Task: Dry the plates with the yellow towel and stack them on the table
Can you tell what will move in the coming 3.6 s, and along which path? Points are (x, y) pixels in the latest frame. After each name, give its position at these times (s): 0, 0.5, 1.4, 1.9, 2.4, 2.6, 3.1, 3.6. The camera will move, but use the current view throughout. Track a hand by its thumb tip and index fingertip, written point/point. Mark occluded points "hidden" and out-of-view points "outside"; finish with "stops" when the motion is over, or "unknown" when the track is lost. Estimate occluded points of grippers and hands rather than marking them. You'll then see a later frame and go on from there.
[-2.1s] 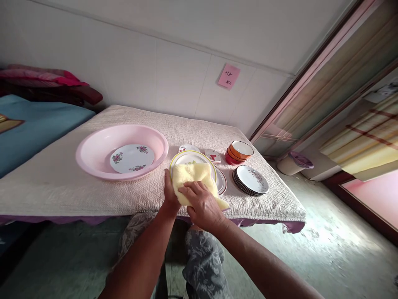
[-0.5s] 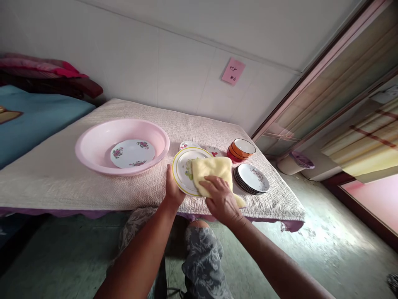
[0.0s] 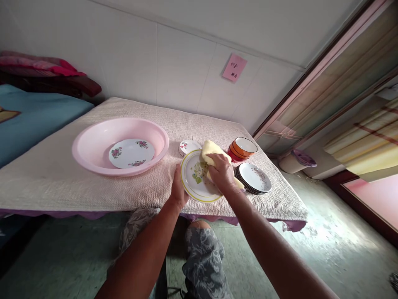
yellow towel: (215, 158) (198, 181) (208, 178) (213, 157) (202, 176) (215, 171) (218, 172) (208, 168)
yellow-rimmed plate with green floral pattern: (203, 175) (196, 170) (198, 174) (199, 175) (193, 171) (194, 174) (197, 176) (198, 168)
left hand: (179, 164)/(193, 160) (171, 164)/(190, 162) (175, 165)/(191, 162) (176, 165)/(189, 161) (169, 165)/(186, 160) (171, 164)/(187, 160) (175, 163)/(191, 160) (174, 161)/(188, 162)
right hand: (211, 167)/(205, 157) (192, 208)/(179, 193) (203, 205)/(189, 187) (205, 166)/(201, 154) (196, 202)/(183, 187) (214, 199)/(202, 184) (215, 191)/(205, 184) (218, 185)/(211, 176)

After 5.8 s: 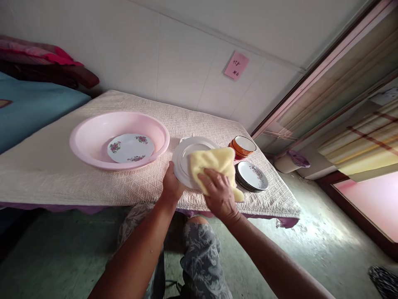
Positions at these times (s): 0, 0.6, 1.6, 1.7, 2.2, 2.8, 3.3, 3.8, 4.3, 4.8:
yellow towel: (215, 166) (198, 154) (206, 168) (211, 165) (219, 151) (209, 172) (222, 169) (235, 169) (242, 163) (248, 200)
yellow-rimmed plate with green floral pattern: (195, 164) hidden (191, 163) (191, 164) (204, 171) (199, 164) (202, 172) (209, 174) (223, 165) (227, 170)
right hand: (206, 190)/(195, 177) (185, 172)/(180, 166) (202, 192)/(193, 187) (207, 188)/(198, 181) (216, 162)/(211, 149) (200, 199)/(192, 192) (218, 191)/(208, 184) (233, 187)/(219, 177) (247, 174)/(240, 163) (244, 173)/(249, 172)

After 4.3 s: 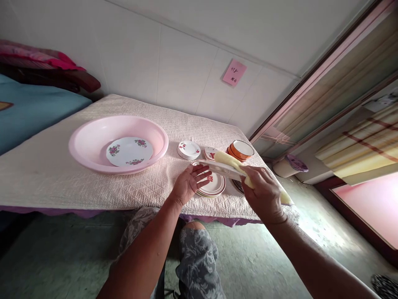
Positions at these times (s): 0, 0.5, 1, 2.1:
yellow towel: (239, 168) (246, 205) (235, 216) (228, 216)
yellow-rimmed plate with green floral pattern: (221, 169) (225, 174) (216, 183) (209, 178)
left hand: (191, 165)/(202, 167) (203, 174)/(202, 175) (198, 179)/(197, 181) (196, 178)/(194, 181)
right hand: (244, 179)/(238, 167) (242, 178)/(247, 176) (234, 189)/(233, 194) (227, 196)/(229, 199)

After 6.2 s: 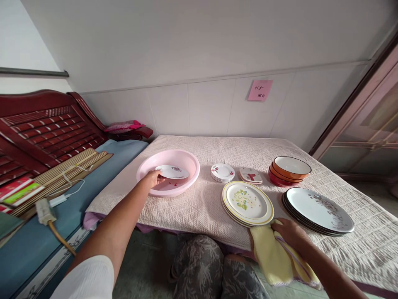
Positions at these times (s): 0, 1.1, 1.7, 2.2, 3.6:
white plate with pink flowers: hidden (211, 179) (217, 198) stops

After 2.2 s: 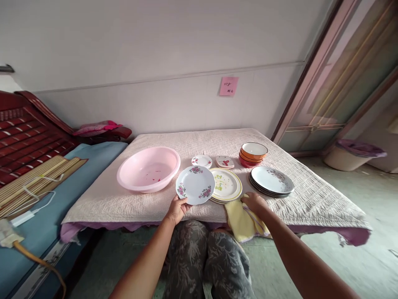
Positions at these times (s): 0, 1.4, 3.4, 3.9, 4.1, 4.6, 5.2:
yellow towel: (244, 221) (246, 220) (262, 205) (247, 176) (238, 157) (230, 157) (237, 148)
white plate with pink flowers: (195, 184) (195, 186) (194, 186) (200, 177) (210, 165) (212, 164) (221, 164)
left hand: (189, 199)/(186, 190) (188, 198)/(185, 189) (188, 200)/(184, 191) (191, 191)/(186, 182) (204, 178)/(199, 172) (210, 177)/(205, 169) (222, 176)/(221, 167)
right hand: (243, 199)/(244, 201) (242, 198)/(242, 200) (268, 185)/(267, 189) (267, 163)/(265, 167) (251, 151)/(248, 155) (229, 158)/(232, 154) (232, 154)/(231, 147)

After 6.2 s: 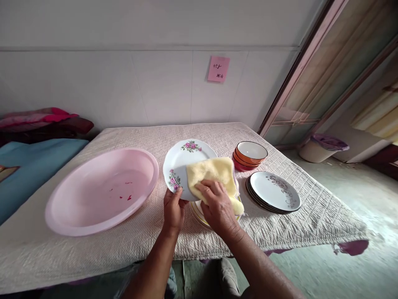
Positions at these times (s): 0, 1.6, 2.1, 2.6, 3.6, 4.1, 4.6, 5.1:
yellow towel: (215, 179) (197, 188) (225, 172) (212, 173) (220, 174) (201, 183) (196, 189) (234, 179)
white plate with pink flowers: (190, 169) hidden (203, 188) (197, 188) (193, 184) (200, 176) (196, 176) (194, 183)
right hand: (203, 202)/(192, 189) (187, 215)/(175, 199) (215, 182)/(210, 170) (198, 190)/(190, 178) (215, 182)/(209, 175) (194, 202)/(186, 188) (184, 212)/(173, 200) (240, 171)/(239, 172)

